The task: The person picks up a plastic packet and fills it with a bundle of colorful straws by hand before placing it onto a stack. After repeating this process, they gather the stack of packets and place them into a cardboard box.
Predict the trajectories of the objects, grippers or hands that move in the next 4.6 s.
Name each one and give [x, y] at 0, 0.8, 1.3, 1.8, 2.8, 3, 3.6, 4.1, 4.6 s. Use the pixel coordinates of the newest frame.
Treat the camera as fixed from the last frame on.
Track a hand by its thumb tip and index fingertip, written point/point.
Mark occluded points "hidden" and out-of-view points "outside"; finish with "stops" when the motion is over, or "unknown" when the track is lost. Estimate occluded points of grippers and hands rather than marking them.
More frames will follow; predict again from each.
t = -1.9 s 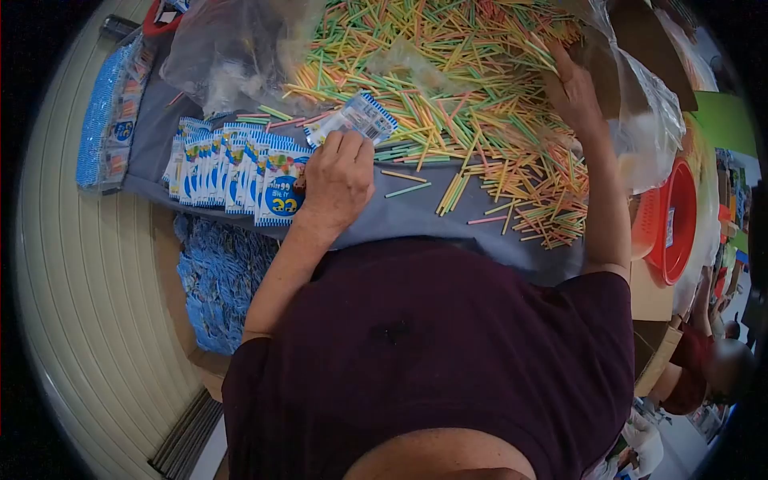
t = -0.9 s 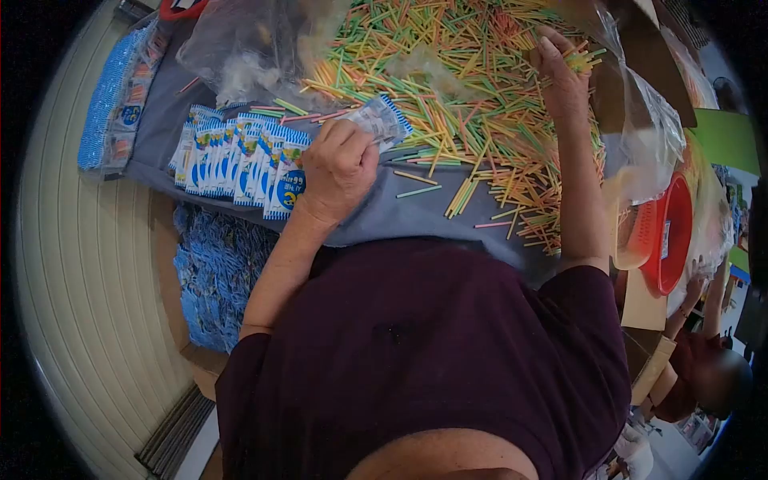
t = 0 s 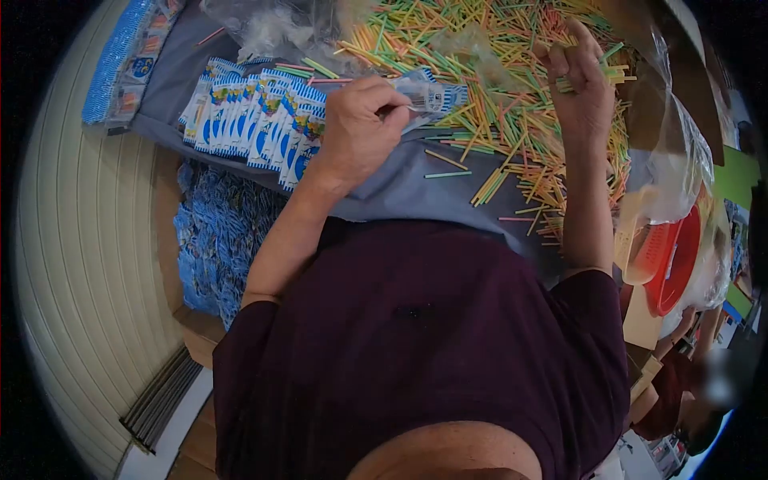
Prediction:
blue and white plastic packet: [425, 98] [504, 62] [477, 75] [426, 90] [320, 148] [317, 145] [314, 143] [313, 147] [305, 145]
bundle of colorful straws: [598, 76] [547, 58] hidden hidden hidden hidden hidden hidden hidden
large stack of blue and white packets: [274, 120] [274, 120] [274, 120] [274, 120] [274, 120] [274, 120] [274, 120] [276, 128] [267, 134]
small stack of blue and white packets: [208, 106] [208, 106] [208, 106] [208, 106] [208, 106] [208, 106] [208, 106] [217, 118] [211, 138]
left hand: [407, 109]/[405, 107] [491, 76]/[493, 69] [480, 101]/[486, 76] [433, 114]/[429, 96] [210, 94]/[180, 71] [215, 92]/[202, 69] [219, 101]/[204, 79] [224, 106]/[222, 85] [242, 134]/[243, 106]
right hand: [590, 31]/[553, 12] [592, 50]/outside [507, 79]/[483, 29] [479, 76]/[456, 43] [329, 168]/[338, 155] [323, 169]/[339, 152] [324, 163]/[332, 150] [322, 162]/[329, 149] [309, 162]/[323, 144]

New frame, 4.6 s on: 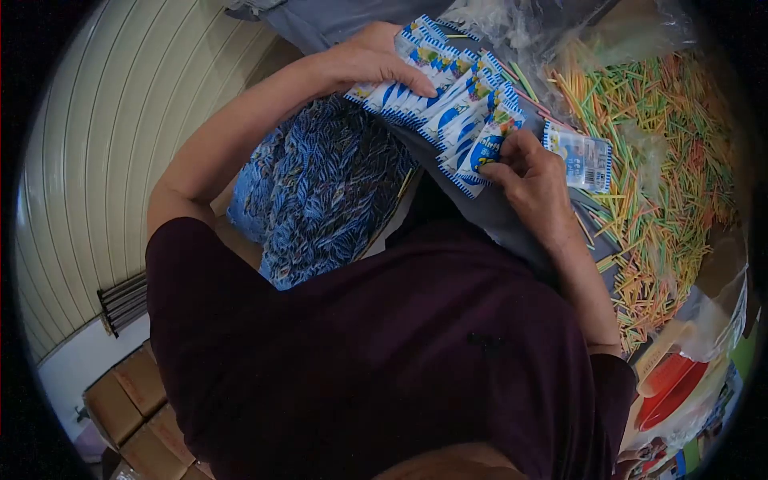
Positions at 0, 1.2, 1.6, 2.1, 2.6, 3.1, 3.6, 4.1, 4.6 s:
blue and white plastic packet: [491, 149] [486, 141] [483, 142] [482, 142] [482, 143] [486, 148] [484, 152] [479, 176] hidden
large stack of blue and white packets: [462, 115] [460, 112] [459, 117] [463, 114] [454, 116] [463, 119] [462, 129] [461, 167] [499, 154]
small stack of blue and white packets: [396, 79] [382, 77] [375, 63] [397, 75] stops
left hand: [430, 96]/[434, 67] [440, 89]/[433, 48] [453, 107]/[431, 45] [452, 106]/[437, 36] [450, 70]/[444, 9] [468, 109]/[468, 39] [493, 118]/[500, 52] [462, 189]/[459, 99] [499, 186]/[465, 75]
right hand: [486, 167]/[508, 159] [480, 159]/[526, 84] [479, 160]/[523, 86] [479, 162]/[520, 88] [481, 167]/[522, 91] [481, 166]/[525, 87] [482, 170]/[530, 82] [476, 201]/[523, 92] [494, 210]/[518, 104]

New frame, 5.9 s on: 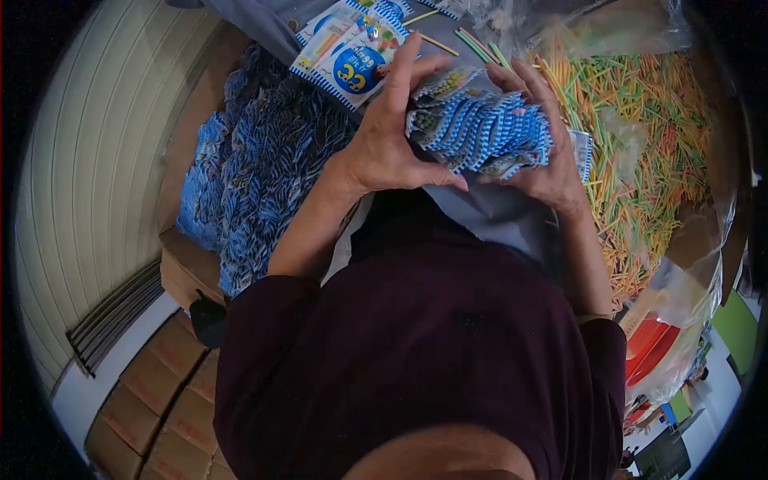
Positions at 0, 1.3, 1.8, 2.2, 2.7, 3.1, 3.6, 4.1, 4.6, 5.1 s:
large stack of blue and white packets: [480, 125] [477, 125] [487, 132] [494, 139] [501, 121] [365, 166] [242, 31] [322, 45] [325, 50] hidden
left hand: [459, 183]/[420, 36] [477, 161]/[441, 57] [483, 177]/[449, 48] [488, 172]/[477, 67] [470, 151]/[464, 52] [347, 194]/[307, 152] [254, 44]/[231, 30] [319, 60]/[307, 31] [319, 66]/[321, 54] [283, 63]/[268, 40]
right hand: [486, 172]/[513, 62] [483, 158]/[488, 118] [478, 178]/[563, 67] [469, 166]/[509, 87] [472, 153]/[490, 103] [376, 197]/[395, 85] [385, 156]/[355, 125] [389, 152]/[361, 129] [386, 156]/[356, 138] [394, 98]/[369, 69]

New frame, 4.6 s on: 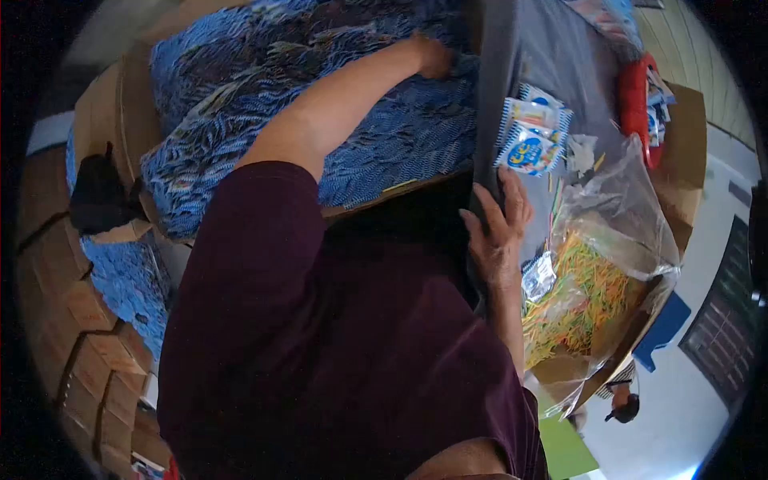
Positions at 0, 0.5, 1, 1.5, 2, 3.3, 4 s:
small stack of blue and white packets: [532, 134] [532, 134] [530, 145] [535, 155] [578, 191] outside hidden
left hand: [438, 70]/[444, 62] [446, 48]/[456, 19] [520, 159]/[551, 113] [529, 153]/[560, 127] [548, 216]/[603, 167] [408, 20]/[414, 7] [405, 46]/[404, 38]
right hand: [472, 211]/[479, 186] [538, 202]/[555, 182] [513, 209]/[522, 198] [513, 196]/[525, 185] [533, 207]/[567, 183] [452, 162]/[467, 117] [458, 159]/[467, 130]

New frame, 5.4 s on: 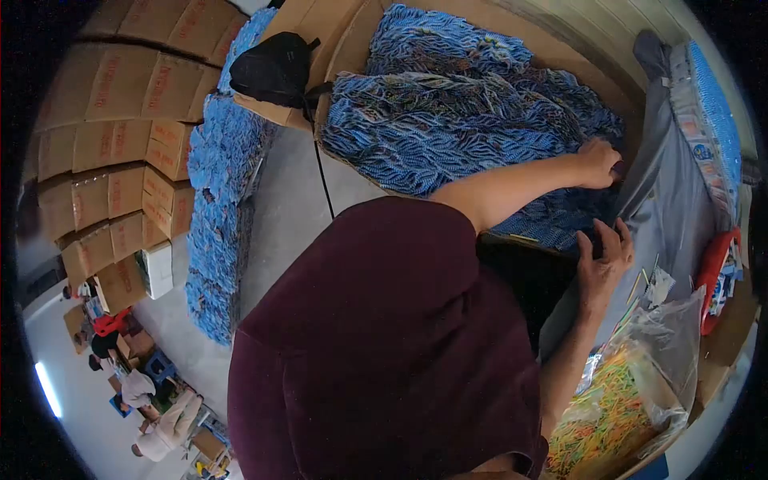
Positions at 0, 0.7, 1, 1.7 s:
left hand: [614, 179]/[614, 167] [561, 237]/[575, 221] [553, 250]/[567, 237] [590, 257]/[606, 246]
right hand: [586, 236]/[599, 223] [587, 284]/[593, 270] [569, 283]/[575, 266] [591, 310]/[597, 297]

